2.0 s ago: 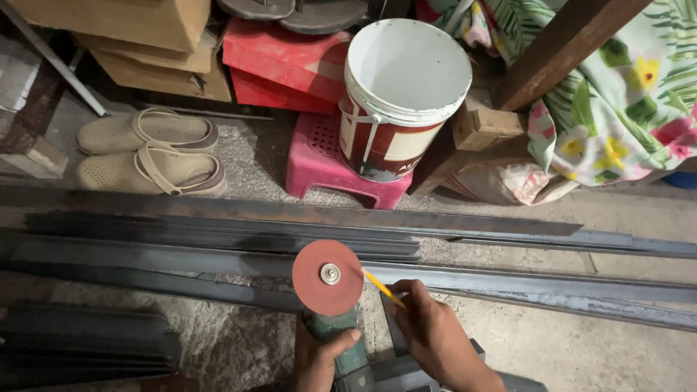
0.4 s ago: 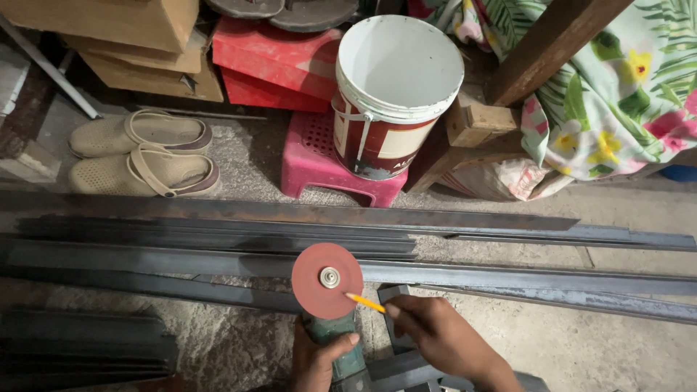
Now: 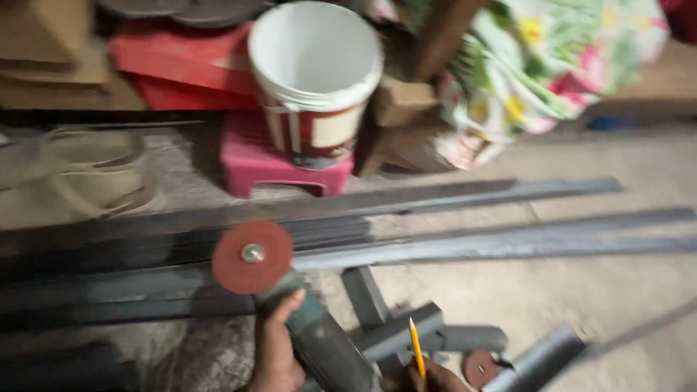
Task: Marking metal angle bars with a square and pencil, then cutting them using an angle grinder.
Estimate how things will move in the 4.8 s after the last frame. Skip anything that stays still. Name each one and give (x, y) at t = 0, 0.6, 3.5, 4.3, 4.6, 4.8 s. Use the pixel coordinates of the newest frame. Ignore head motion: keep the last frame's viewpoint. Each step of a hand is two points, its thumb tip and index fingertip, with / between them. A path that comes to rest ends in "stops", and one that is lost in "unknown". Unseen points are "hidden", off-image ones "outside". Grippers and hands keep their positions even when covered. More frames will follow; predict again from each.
green angle grinder with red disc: (294, 310) (329, 334) outside stops
yellow pencil: (417, 348) (470, 385) outside (496, 390) (511, 358) (476, 354)
yellow combination square: hidden hidden outside outside (690, 313) (624, 324)
medium gray steel angle bar: (387, 340) (387, 340) (387, 340) (387, 340) (387, 340) (369, 357)
left hand: (300, 293)/(298, 292) (328, 315)/(331, 321) outside (459, 323)/(471, 324) (418, 316)/(415, 304) (394, 364)/(423, 344)
right hand: (418, 356)/(423, 385) outside outside (478, 388)/outside (488, 347)/(477, 364) (462, 350)/(449, 344)

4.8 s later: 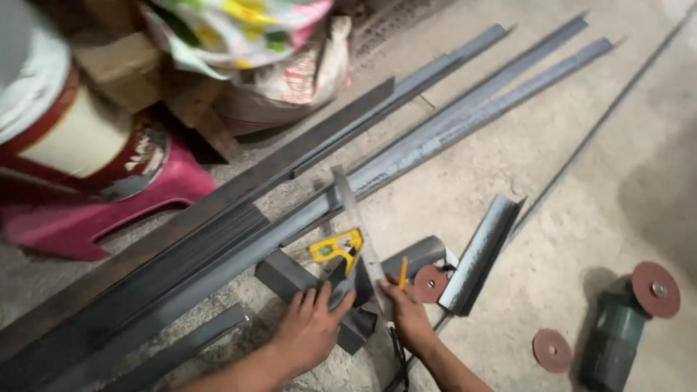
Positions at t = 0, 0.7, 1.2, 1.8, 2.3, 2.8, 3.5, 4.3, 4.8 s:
yellow pencil: (403, 274) (391, 278) (404, 272) (291, 297) outside outside (83, 255) (389, 253) (387, 270)
yellow combination square: (354, 242) (321, 276) (285, 275) (135, 319) (135, 319) (135, 319) (135, 319) (343, 240) (351, 247)
short dark steel angle bar: (163, 354) (163, 354) outside outside outside outside outside (127, 370) (169, 341)
medium gray steel angle bar: (305, 332) (289, 353) (289, 353) (289, 353) (289, 353) (289, 353) (289, 353) (289, 353) (315, 325)
left hand: (330, 326)/(351, 292) (189, 352)/(195, 343) (169, 378)/(164, 369) outside outside outside outside (198, 371)/(197, 352) (331, 329)/(352, 282)
right hand: (384, 281)/(379, 277) (366, 298)/(360, 286) (386, 297)/(397, 300) (323, 320)/(296, 310) outside unknown

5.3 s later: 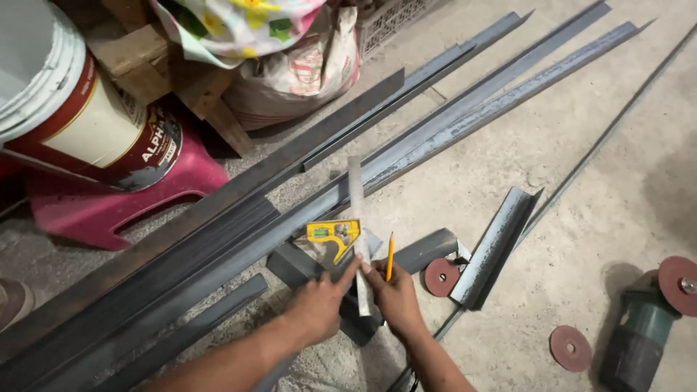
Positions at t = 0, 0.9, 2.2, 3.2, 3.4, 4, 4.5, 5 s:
yellow pencil: (390, 258) (395, 274) (400, 264) (401, 272) stops
yellow combination square: (351, 235) (364, 237) (362, 240) (361, 239) (361, 238) (369, 237) (379, 235) (378, 234)
left hand: (321, 313)/(361, 256) (334, 319)/(372, 259) (335, 305)/(369, 254) (338, 311)/(370, 254) (337, 308)/(371, 254) (338, 309)/(371, 257) (334, 309)/(370, 255) (339, 314)/(369, 255)
right hand: (364, 264)/(367, 278) (380, 273)/(378, 283) stops

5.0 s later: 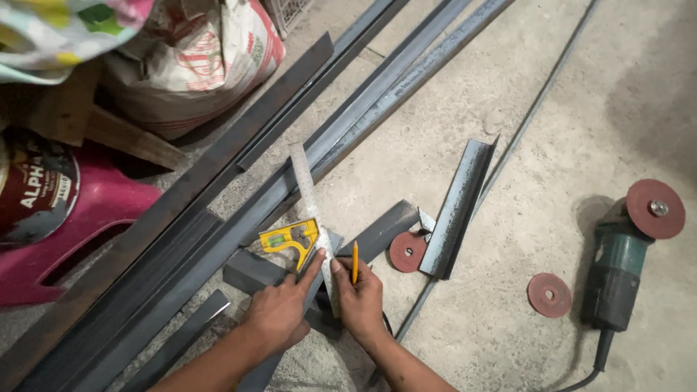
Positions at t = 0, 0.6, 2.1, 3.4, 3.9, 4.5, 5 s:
yellow pencil: (355, 264) (394, 216) (350, 242) (348, 242) (351, 239) (353, 242) (363, 268)
left hand: (300, 318)/(321, 249) (291, 316)/(322, 249) (290, 308)/(324, 251) (287, 310)/(323, 251) (287, 313)/(323, 250) (299, 319)/(321, 251) (294, 314)/(322, 248)
right hand: (334, 264)/(331, 265) (399, 214)/(384, 201) (346, 245)/(337, 233) (345, 244)/(336, 233) (348, 243)/(339, 231) (345, 245)/(336, 235) (349, 273)/(336, 265)

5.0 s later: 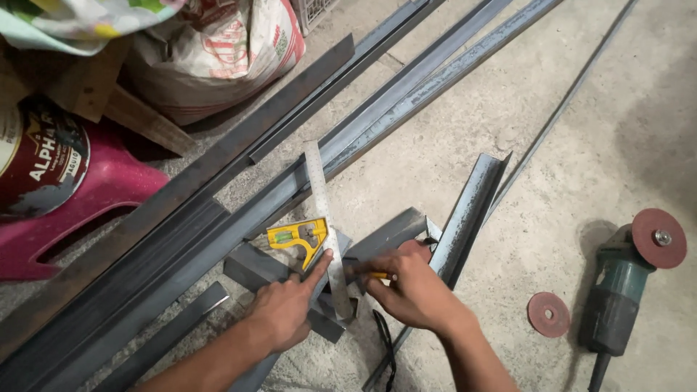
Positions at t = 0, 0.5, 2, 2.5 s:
yellow pencil: (376, 275) (371, 252) (359, 241) (362, 209)
yellow combination square: (319, 233) (323, 233) (304, 253) (304, 253)
right hand: (362, 279)/(348, 270) (366, 259)/(354, 256) (360, 226)/(358, 239) (355, 203)/(360, 221)

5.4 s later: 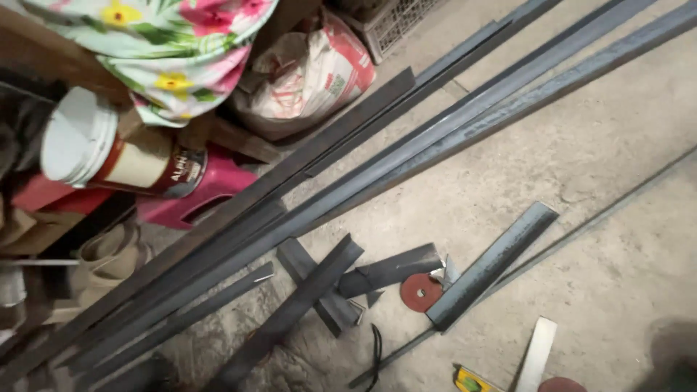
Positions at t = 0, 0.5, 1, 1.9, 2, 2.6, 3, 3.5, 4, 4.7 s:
green angle grinder with red disc: hidden hidden outside (306, 280) (312, 279) (360, 312) (363, 330) (352, 334) (352, 332) (348, 326)
medium gray steel angle bar: (289, 314) (289, 314) (289, 314) (289, 314) (289, 314) (314, 302) (311, 299) stops

